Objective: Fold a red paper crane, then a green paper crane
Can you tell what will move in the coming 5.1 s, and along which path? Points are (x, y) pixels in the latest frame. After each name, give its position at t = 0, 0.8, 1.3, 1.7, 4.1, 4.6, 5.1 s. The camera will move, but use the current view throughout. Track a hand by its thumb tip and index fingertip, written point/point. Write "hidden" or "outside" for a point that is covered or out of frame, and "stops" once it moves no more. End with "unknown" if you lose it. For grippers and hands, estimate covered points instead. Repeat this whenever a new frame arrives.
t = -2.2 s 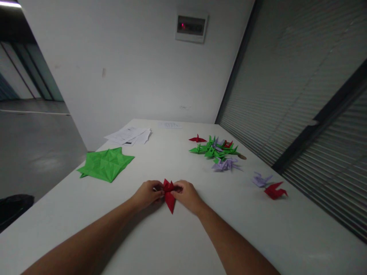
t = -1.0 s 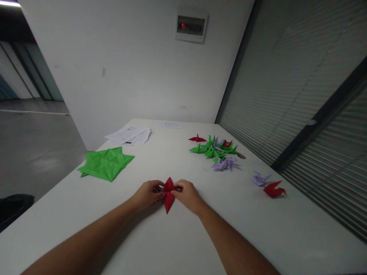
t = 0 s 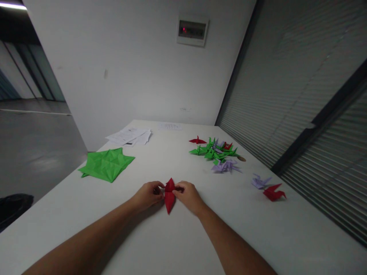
red paper crane: (170, 194) (216, 174) (225, 176) (232, 178) stops
green origami paper sheet: (108, 164) (108, 164) (108, 164) (108, 164) hidden (160, 179) (169, 196)
right hand: (175, 192)/(171, 190) (219, 175)/(220, 176) unknown

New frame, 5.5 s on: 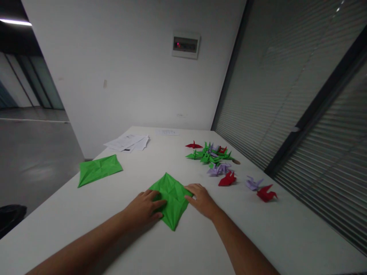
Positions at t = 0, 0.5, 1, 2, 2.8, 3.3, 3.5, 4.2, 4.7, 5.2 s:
green origami paper sheet: (170, 199) (169, 202) (169, 200) (166, 188) (164, 188) (163, 189) (163, 189) (162, 185) (162, 186) (164, 191)
left hand: (160, 215)/(166, 202) (158, 216)/(165, 207) (154, 207)/(163, 202) (153, 193)/(152, 181) (150, 191)/(149, 184) (149, 190)/(150, 183) (149, 189)/(150, 184) (146, 187)/(148, 188) (146, 187)/(149, 189) (147, 191)/(149, 193)
right hand: (186, 196)/(183, 189) (186, 198)/(185, 189) (182, 196)/(182, 190) (181, 184)/(182, 183) (181, 187)/(180, 184) (180, 190)/(178, 182) (180, 188)/(178, 183) (181, 187)/(178, 186) (180, 188)/(177, 186) (180, 189)/(177, 189)

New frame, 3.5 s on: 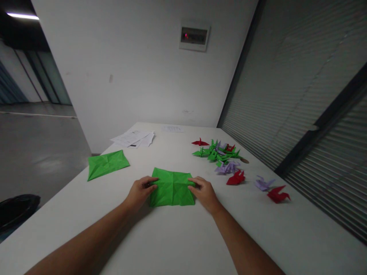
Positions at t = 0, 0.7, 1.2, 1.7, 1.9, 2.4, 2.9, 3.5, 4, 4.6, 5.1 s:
green origami paper sheet: (173, 186) (172, 182) (172, 183) (174, 188) (173, 191) (173, 198) (174, 199) (174, 199) (173, 202) (175, 195) (176, 197)
left hand: (158, 186)/(158, 180) (155, 183)/(156, 184) (155, 184)/(157, 185) (156, 187)/(158, 189) (157, 187)/(158, 189) (164, 193)/(164, 195) (167, 195)/(171, 189) (171, 194)/(168, 190) (171, 199)/(170, 185) (176, 193)/(174, 181) (177, 195)/(175, 184)
right hand: (189, 186)/(186, 180) (191, 185)/(187, 183) (190, 186)/(186, 184) (189, 186)/(186, 187) (187, 189)/(187, 190) (181, 191)/(183, 194) (175, 195)/(175, 191) (176, 193)/(178, 185) (172, 201)/(175, 197) (173, 193)/(177, 187) (174, 192)/(177, 189)

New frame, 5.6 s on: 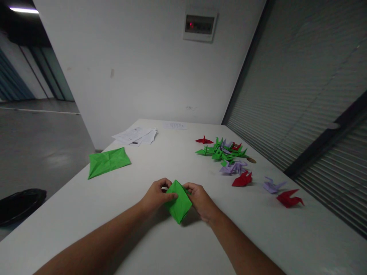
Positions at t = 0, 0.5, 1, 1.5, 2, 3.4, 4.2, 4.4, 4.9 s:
green origami paper sheet: (178, 202) (177, 201) (176, 199) (178, 191) (179, 188) (180, 185) (180, 187) (180, 191) (180, 195)
left hand: (177, 196)/(170, 190) (176, 196)/(172, 189) (176, 194)/(170, 186) (174, 192)/(169, 184) (176, 191)/(169, 184) (180, 201)/(177, 186) (174, 193)/(167, 192) (171, 191)/(168, 195) (176, 209)/(182, 199)
right hand: (178, 194)/(178, 192) (182, 188)/(181, 194) (178, 200)/(180, 193) (181, 192)/(185, 189) (181, 190)/(185, 188) (183, 188)/(186, 186) (185, 187)/(188, 187) (184, 192)/(187, 190) (188, 197)/(188, 190)

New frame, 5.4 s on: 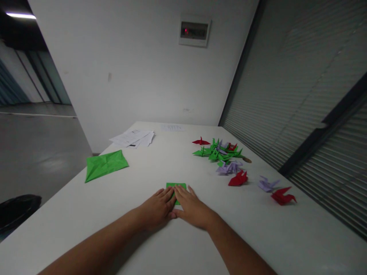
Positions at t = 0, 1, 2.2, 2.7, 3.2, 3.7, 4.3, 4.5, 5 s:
left hand: (175, 216)/(179, 196) (167, 210)/(173, 201) (165, 210)/(169, 204) (166, 210)/(171, 202) (167, 216)/(173, 202) (167, 217)/(175, 208) (166, 212)/(172, 200) (167, 212)/(172, 200) (166, 209)/(172, 199)
right hand: (171, 213)/(171, 189) (177, 195)/(178, 181) (176, 200)/(179, 182) (176, 203)/(173, 183) (176, 201)/(178, 182) (177, 197)/(175, 184) (180, 193)/(180, 191) (180, 192)/(178, 192) (177, 197)/(175, 196)

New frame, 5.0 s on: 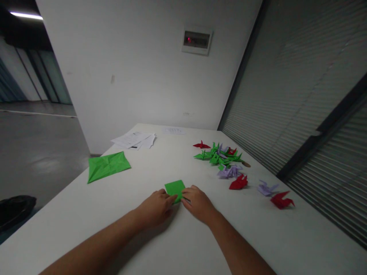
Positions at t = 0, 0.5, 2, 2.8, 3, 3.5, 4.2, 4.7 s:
green origami paper sheet: (175, 191) (175, 192) (178, 195) (181, 196) (180, 195) (181, 199) (180, 202) (179, 202)
left hand: (171, 211)/(177, 201) (174, 216)/(179, 207) (175, 211)/(177, 209) (176, 211)/(178, 205) (175, 212)/(179, 204) (175, 213)/(178, 209) (172, 208)/(179, 202) (171, 206)/(175, 208)
right hand: (182, 200)/(179, 198) (184, 199)/(180, 197) (183, 201)/(181, 191) (187, 196)/(186, 185) (187, 198)/(185, 186) (187, 202)/(187, 207) (188, 199)/(182, 198) (188, 202)/(182, 197)

